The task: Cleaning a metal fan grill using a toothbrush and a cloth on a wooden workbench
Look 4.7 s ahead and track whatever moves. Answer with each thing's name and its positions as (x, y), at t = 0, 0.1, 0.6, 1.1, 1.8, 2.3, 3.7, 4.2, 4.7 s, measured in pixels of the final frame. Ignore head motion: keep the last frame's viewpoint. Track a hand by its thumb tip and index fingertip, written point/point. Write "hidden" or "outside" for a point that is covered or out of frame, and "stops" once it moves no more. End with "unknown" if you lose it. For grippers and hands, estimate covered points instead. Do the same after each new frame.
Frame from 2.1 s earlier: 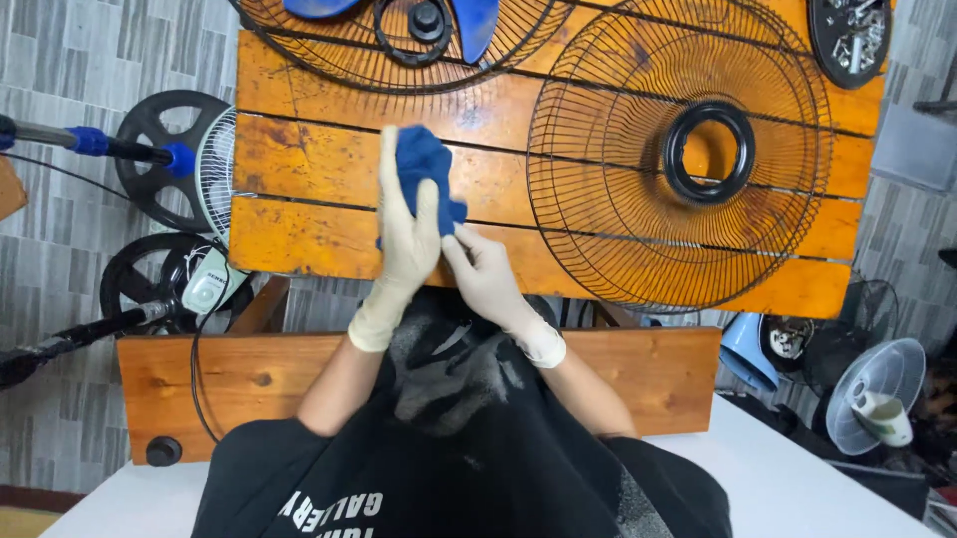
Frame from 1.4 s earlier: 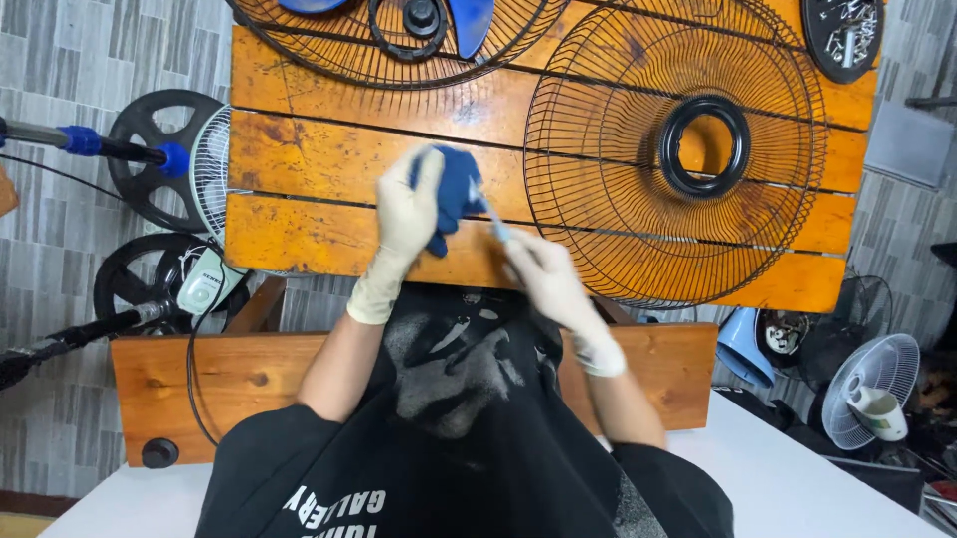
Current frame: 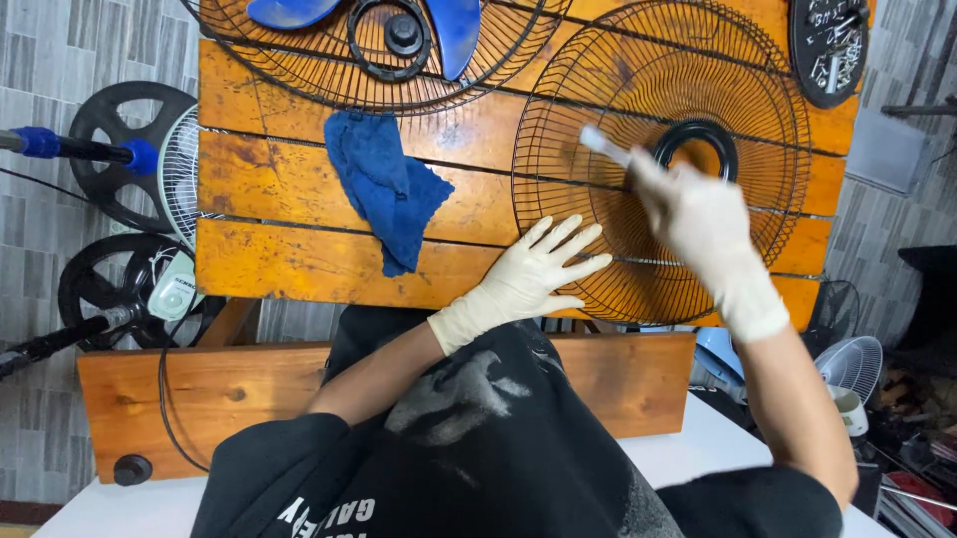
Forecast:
toothbrush: (619, 154) (601, 183) (620, 131) (631, 57) (581, 158) (620, 109) (583, 97) (631, 99) (627, 167)
right hand: (650, 183)/(629, 155) (636, 209)/(614, 179) (646, 171)/(632, 140) (666, 95)/(651, 59) (626, 184)/(600, 155) (649, 144)/(636, 117) (628, 125)/(608, 94) (660, 129)/(646, 97) (646, 197)/(646, 176)

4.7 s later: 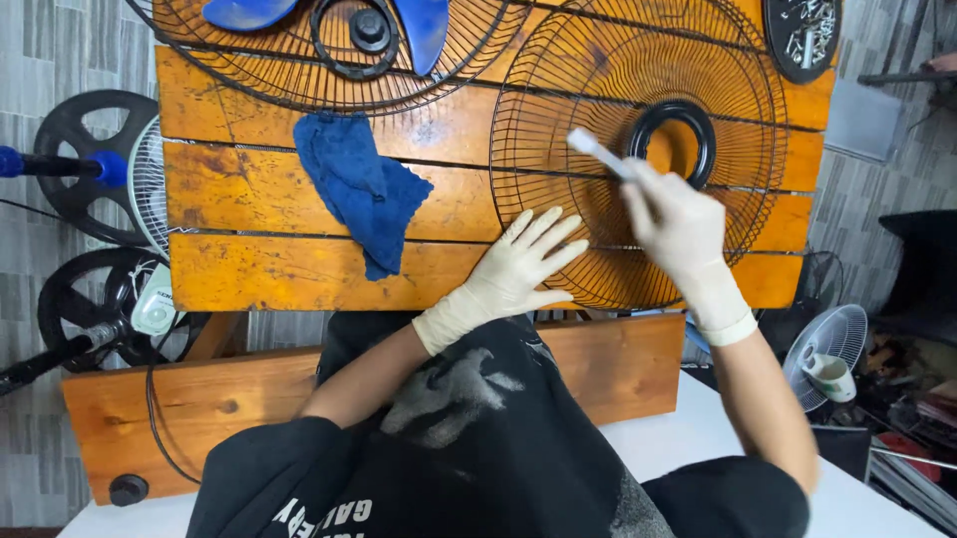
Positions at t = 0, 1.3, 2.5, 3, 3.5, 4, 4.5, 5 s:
blue cloth: (359, 188) (359, 188) (359, 188) (309, 199) (385, 209) (386, 189) (395, 190) (403, 198)
toothbrush: (606, 157) (639, 139) (646, 143) (424, 267) (426, 249) (442, 253) (431, 263) (451, 274)
black wire fan grill with center ring: (646, 146) (661, 156) (644, 182) stops
left hand: (577, 298)/(590, 242) (558, 247)/(560, 189) (443, 246)/(419, 213) (297, 220)/(283, 215) (339, 201)/(339, 173) (415, 219)/(406, 177) (387, 197)/(409, 193) (404, 190)/(418, 198)
right hand: (626, 187)/(625, 165) (649, 169)/(657, 154) (652, 180)/(659, 165) (433, 287)/(429, 280) (441, 278)/(425, 272) (450, 262)/(428, 267) (432, 261)/(431, 311) (455, 264)/(444, 303)

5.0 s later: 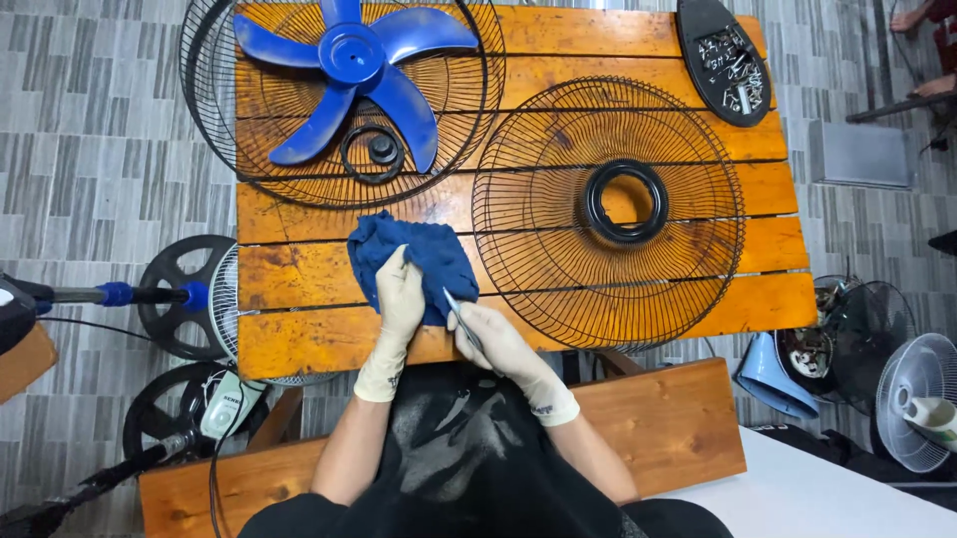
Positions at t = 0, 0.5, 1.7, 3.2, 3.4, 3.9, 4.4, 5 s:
blue cloth: (416, 262) (395, 264) stops
toothbrush: (458, 314) (615, 198) (545, 216) (550, 166) (523, 199) (522, 200) (536, 184) (541, 189)
black wire fan grill with center ring: (612, 209) (616, 212) (607, 225) stops
left hand: (416, 256)/(429, 261) (349, 277)/(321, 223) (560, 331)/(563, 282) (560, 327)/(564, 279) stops
right hand: (460, 306)/(455, 340) (615, 223)/(608, 226) (574, 238)/(558, 214) (581, 195)/(566, 170) (560, 220)/(544, 200) (561, 225)/(547, 210) (572, 204)/(552, 181) (572, 210)/(558, 192)

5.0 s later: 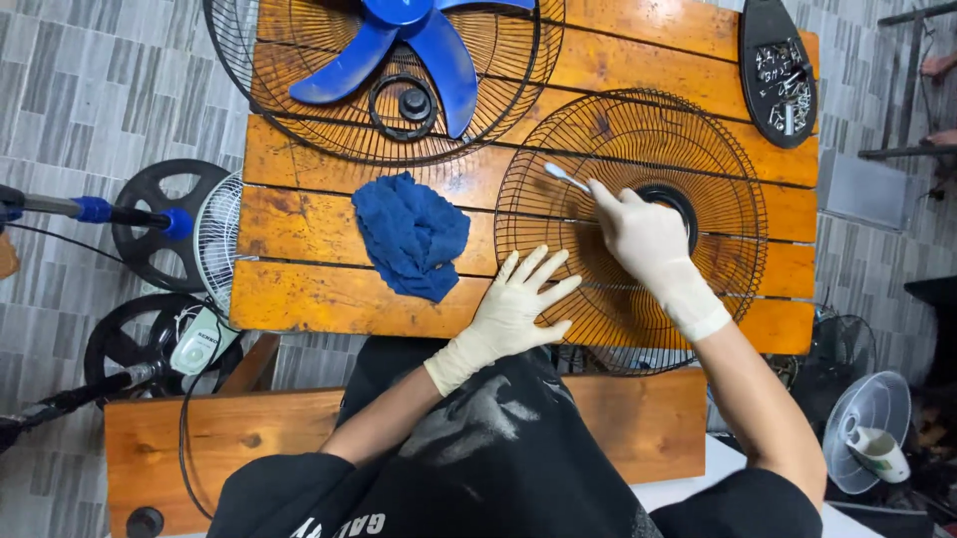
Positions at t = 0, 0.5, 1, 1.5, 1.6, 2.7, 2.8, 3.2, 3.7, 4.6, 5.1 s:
blue cloth: (411, 235) (411, 235) (411, 235) (411, 235) (411, 235) (411, 235) (411, 235) (411, 235) (411, 235) (390, 252) (432, 248)
toothbrush: (576, 182) (603, 192) (578, 183) (590, 128) (560, 161) (587, 193) (634, 174) (649, 188) (625, 181) (441, 280) (485, 286)
left hand: (569, 323)/(582, 275) (570, 322)/(583, 274) (567, 323)/(582, 277) (569, 322)/(583, 276) (568, 324)/(582, 278) (568, 324)/(581, 279) (570, 323)/(583, 277) (574, 332)/(579, 280) (588, 406)/(602, 350) (347, 245)/(352, 239) (456, 253)/(433, 260)
right hand: (605, 210)/(593, 188) (633, 220)/(623, 199) (612, 214)/(601, 191) (615, 162)/(611, 141) (593, 192)/(587, 176) (606, 220)/(603, 203) (643, 204)/(646, 187) (645, 221)/(652, 218) (634, 204)/(634, 201) (455, 308)/(449, 300) (483, 294)/(469, 295)

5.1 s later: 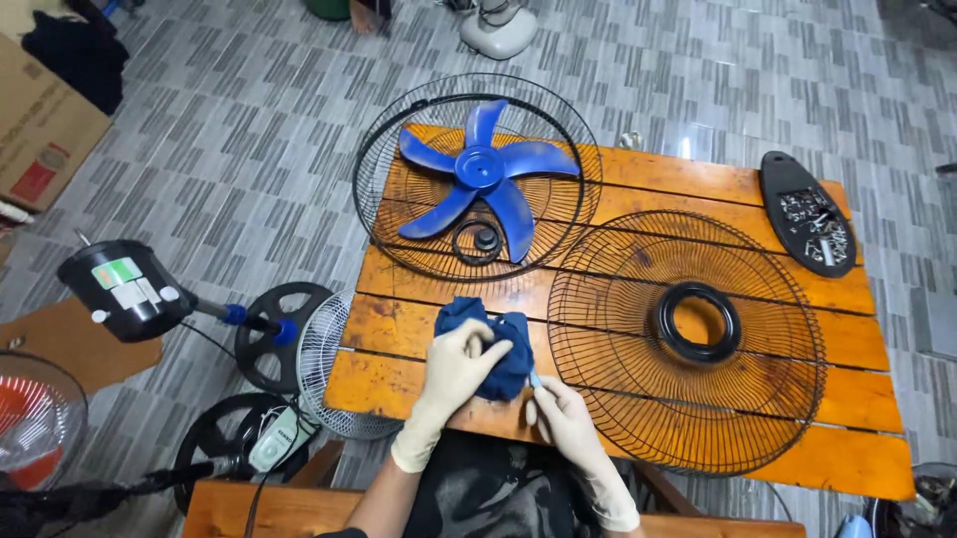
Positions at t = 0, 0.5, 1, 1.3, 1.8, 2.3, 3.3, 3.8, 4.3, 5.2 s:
blue cloth: (490, 344) (524, 350) (517, 357) (509, 335) (491, 336) stops
toothbrush: (535, 381) (528, 386) (538, 376) (638, 336) (619, 321) (603, 289) (638, 258) (634, 262) (625, 285) (585, 286)
black wire fan grill with center ring: (688, 336) (688, 336) (688, 336) (688, 336) (672, 316) stops
left hand: (510, 344)/(490, 350) (508, 320)/(517, 338) (508, 321)/(514, 337) (496, 337)/(482, 296) (623, 415)/(630, 369) (622, 412)/(632, 369) (624, 411)/(633, 365) (626, 410)/(634, 366) (624, 410)/(632, 367) (628, 408)/(619, 376)
right hand: (534, 387)/(521, 389) (532, 390)/(516, 406) (551, 400)/(545, 417) (651, 367)/(645, 344) (637, 346)/(629, 327) (620, 313)/(614, 295) (650, 281)/(645, 268) (640, 289)/(640, 273) (640, 308)/(637, 296) (604, 311)/(598, 294)

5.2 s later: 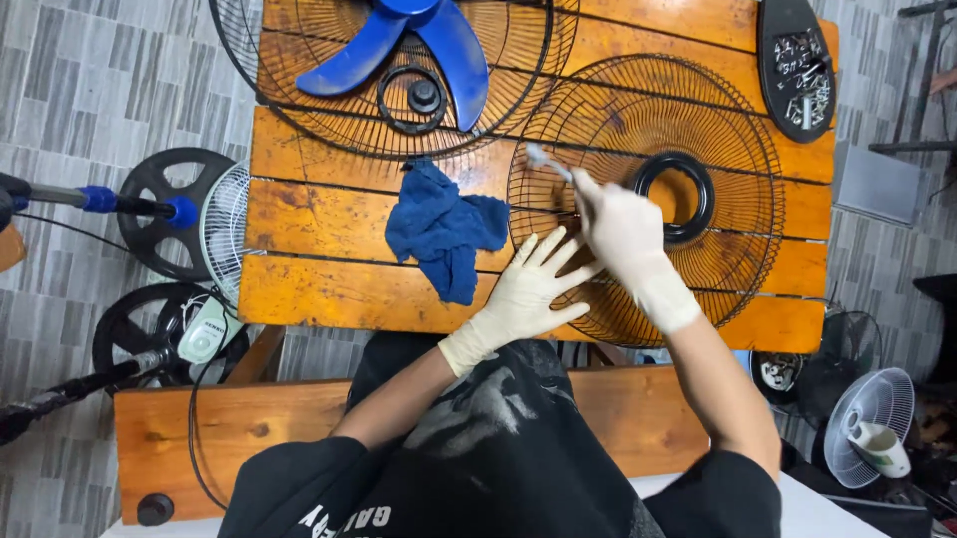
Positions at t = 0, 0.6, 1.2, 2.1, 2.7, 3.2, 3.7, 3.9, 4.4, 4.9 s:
blue cloth: (443, 227) (443, 227) (443, 227) (441, 226) (437, 234) (462, 240) (464, 258) (458, 263) (404, 232) (391, 233)
toothbrush: (558, 167) (543, 236) (575, 177) (486, 293) (479, 288) (490, 293) (483, 301) (474, 307) (636, 213) (645, 193)
black wire fan grill with center ring: (650, 199) (650, 200) (653, 197) (661, 217) (661, 217) (661, 217) (661, 217) (661, 217) (661, 217) (651, 223)
left hand: (596, 309)/(588, 273) (591, 311)/(583, 276) (592, 305)/(596, 264) (422, 239)/(385, 201) (371, 228)/(376, 234) (460, 254)/(444, 221) (450, 236)/(452, 210) (433, 220)/(441, 235) (371, 219)/(354, 191) (515, 269)/(521, 239)
right hand: (578, 200)/(572, 178) (579, 264)/(572, 244) (599, 211)/(590, 191) (497, 322)/(489, 313) (491, 313)/(477, 311) (495, 297)/(475, 305) (487, 284)/(467, 302) (476, 292)/(458, 314) (637, 249)/(624, 248) (648, 225)/(637, 237)

